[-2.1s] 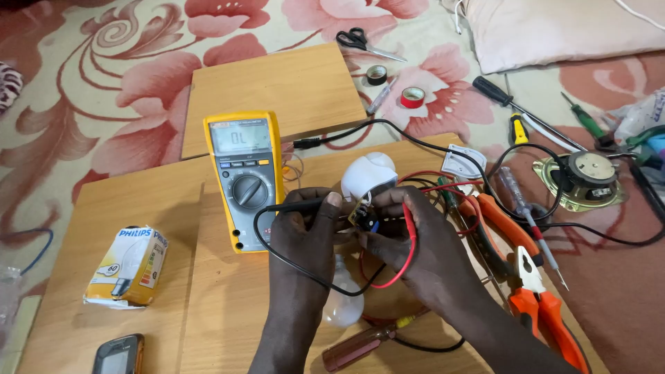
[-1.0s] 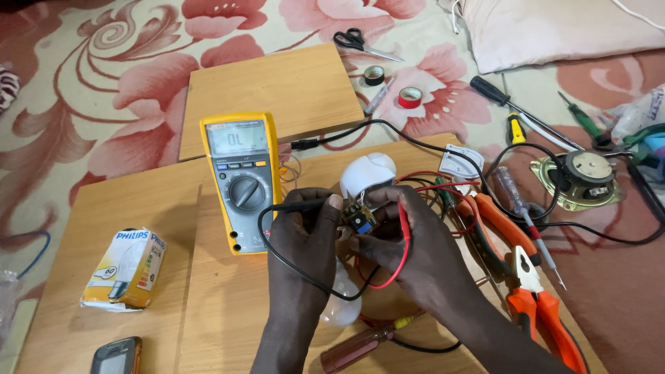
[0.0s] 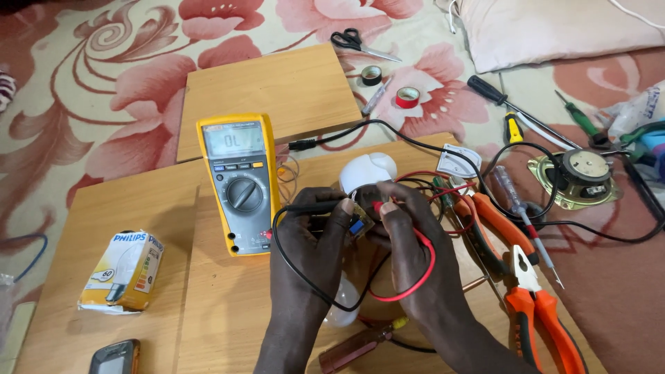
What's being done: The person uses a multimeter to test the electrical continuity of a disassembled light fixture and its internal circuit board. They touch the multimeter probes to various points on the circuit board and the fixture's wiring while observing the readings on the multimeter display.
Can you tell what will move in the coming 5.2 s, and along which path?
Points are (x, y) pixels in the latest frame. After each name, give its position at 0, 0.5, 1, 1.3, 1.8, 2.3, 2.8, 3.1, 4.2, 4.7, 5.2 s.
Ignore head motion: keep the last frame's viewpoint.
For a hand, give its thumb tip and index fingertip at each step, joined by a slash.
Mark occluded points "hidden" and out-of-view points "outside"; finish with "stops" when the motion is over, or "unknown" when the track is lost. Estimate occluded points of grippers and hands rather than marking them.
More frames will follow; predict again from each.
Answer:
black multimeter probe: (317, 207) (321, 206) (326, 209) (320, 206) (311, 205) (318, 204) (313, 203) (313, 201) (327, 203) stops
red multimeter probe: (387, 209) (416, 211) (412, 213) (404, 219) (402, 218) (399, 219) (410, 209) (413, 209) (407, 214) stops
right hand: (391, 209)/(377, 190) (392, 207)/(383, 204) (385, 210)/(374, 208) (356, 236)/(372, 211) (362, 237)/(374, 207) (369, 231)/(372, 187) (392, 205)/(385, 188) (393, 210)/(382, 201) (387, 216)/(372, 210) stops

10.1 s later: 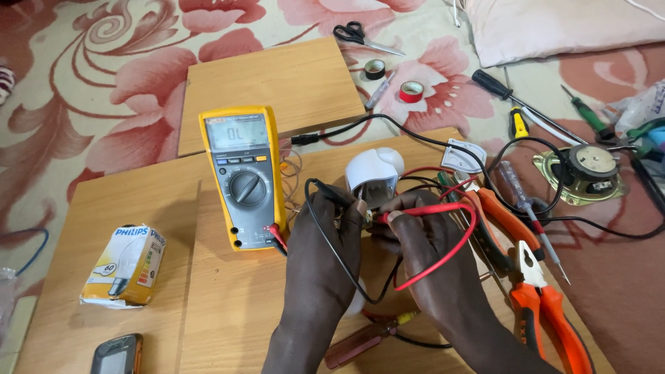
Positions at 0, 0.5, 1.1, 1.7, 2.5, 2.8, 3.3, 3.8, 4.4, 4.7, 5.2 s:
black multimeter probe: (335, 195) (341, 194) (341, 193) (343, 194) (309, 188) (302, 188) (300, 191) (314, 199) (334, 213) (318, 215) (294, 229)
red multimeter probe: (418, 211) (417, 212) (417, 211) (415, 212) (430, 198) (426, 212) (409, 218) (414, 219) (417, 220) (412, 226) (396, 243)
small green circuit board: (369, 218) (370, 217) (370, 217) (371, 218) (360, 211) (364, 209) (364, 209) (367, 212) (364, 213) (358, 218) (337, 227)
white light fixture housing: (375, 169) (375, 169) (375, 169) (375, 169) (375, 169) (378, 166) (377, 167) (377, 167) (375, 167) (371, 171) (356, 189)
left hand: (358, 202)/(354, 209) (359, 204)/(355, 208) (360, 203)/(357, 207) (361, 205)/(357, 208) (340, 188)/(343, 202) (336, 187)/(339, 198) (333, 186)/(339, 196) (332, 191)/(339, 186) (381, 230)/(354, 201) (373, 237)/(347, 208) (348, 244)/(326, 219)
right hand: (397, 215)/(385, 214) (394, 218)/(380, 217) (391, 216)/(381, 215) (389, 217)/(377, 218) (403, 191)/(389, 188) (400, 202)/(384, 192) (374, 240)/(377, 199) (387, 224)/(380, 199) (383, 222)/(380, 203) (374, 230)/(372, 210) (350, 245)/(352, 225)

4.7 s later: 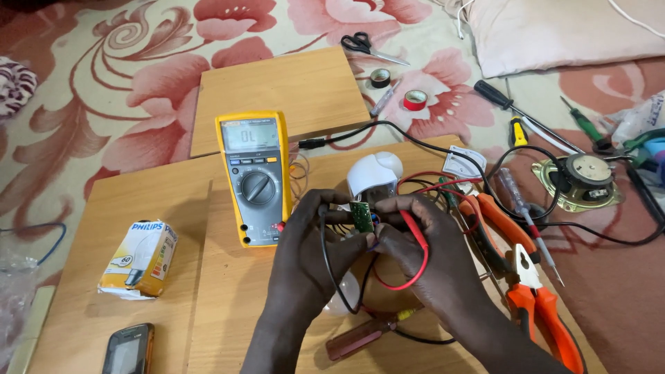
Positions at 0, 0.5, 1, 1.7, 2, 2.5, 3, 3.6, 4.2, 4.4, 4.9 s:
black multimeter probe: (324, 213) (301, 226) (304, 237) (320, 244) (321, 248) (308, 257) (320, 246) stops
red multimeter probe: (412, 226) (397, 241) (400, 252) (418, 267) (404, 262) (391, 261) (395, 256) stops
small green circuit board: (362, 217) (341, 225) (338, 228) (344, 238) (343, 241) (331, 244) (337, 238) stops
white light fixture housing: (375, 173) (360, 190) (356, 195) (354, 201) (354, 201) (352, 203) (353, 199) stops
left hand: (376, 235)/(352, 207) (352, 241)/(331, 218) (347, 245)/(325, 222) (354, 256)/(334, 232) (345, 262)/(331, 229) (338, 269)/(319, 241) (341, 260)/(327, 228) (350, 256)/(329, 228) stops
right hand: (377, 229)/(375, 210) (354, 242)/(356, 224) (368, 247)/(357, 230) (380, 261)/(378, 243) (362, 263)/(361, 238) (350, 262)/(353, 241) (358, 261)/(356, 238) (360, 256)/(362, 239) stops

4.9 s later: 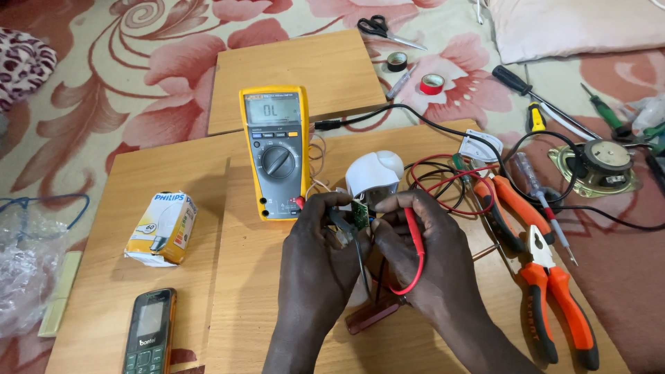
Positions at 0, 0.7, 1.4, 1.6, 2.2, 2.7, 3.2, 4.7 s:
black multimeter probe: (340, 222) (335, 226) (337, 226) (338, 226) (334, 224) (340, 222) (336, 224) (320, 218)
red multimeter probe: (414, 229) (414, 228) (419, 225) (419, 224) (416, 219) (414, 220) (423, 214) (419, 211)
small green circuit board: (359, 214) (357, 213) (358, 212) (359, 212) (363, 211) (365, 212) (372, 208) (370, 208)
left hand: (367, 230)/(352, 205) (371, 222)/(349, 203) (368, 227)/(353, 203) (366, 229)/(351, 201) (353, 223)/(351, 199) (342, 212)/(349, 199) (343, 220)/(354, 203) (340, 205)/(345, 199)
right hand: (378, 226)/(378, 214) (376, 227)/(376, 212) (377, 219)/(381, 207) (377, 218)/(379, 208) (385, 219)/(380, 203) (376, 212)/(378, 209) (391, 210)/(389, 201) (388, 204)/(382, 196)

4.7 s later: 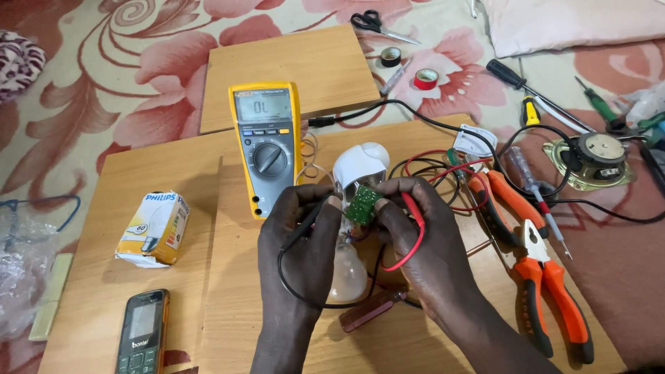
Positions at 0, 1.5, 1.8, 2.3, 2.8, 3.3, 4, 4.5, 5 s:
black multimeter probe: (312, 216) (320, 223) (320, 230) (324, 226) (352, 203) (357, 200) stops
red multimeter probe: (412, 208) (401, 211) (386, 213) (372, 214) (377, 219) (378, 223) (380, 219) stops
small green circuit board: (363, 205) (362, 203) (364, 208) (362, 213) hidden hidden (340, 220) (338, 215) (340, 207)
white light fixture housing: (361, 165) (359, 166) (358, 167) (353, 168) (354, 170) (350, 173) (346, 176) stops
left hand: (332, 203)/(338, 196) (345, 214)/(349, 217) (349, 212)/(345, 223) (358, 194)/(348, 213) (363, 213)/(350, 203) (371, 217)/(348, 204) (369, 215)/(348, 205) (356, 221)/(337, 209) (236, 265)/(238, 258)
right hand: (381, 201)/(375, 193) (369, 219)/(366, 191) (352, 229)/(352, 205) (337, 234)/(354, 195) (346, 223)/(348, 194) (344, 218)/(345, 201) (343, 225)/(348, 200) (347, 219)/(344, 200) (338, 217)/(349, 204)

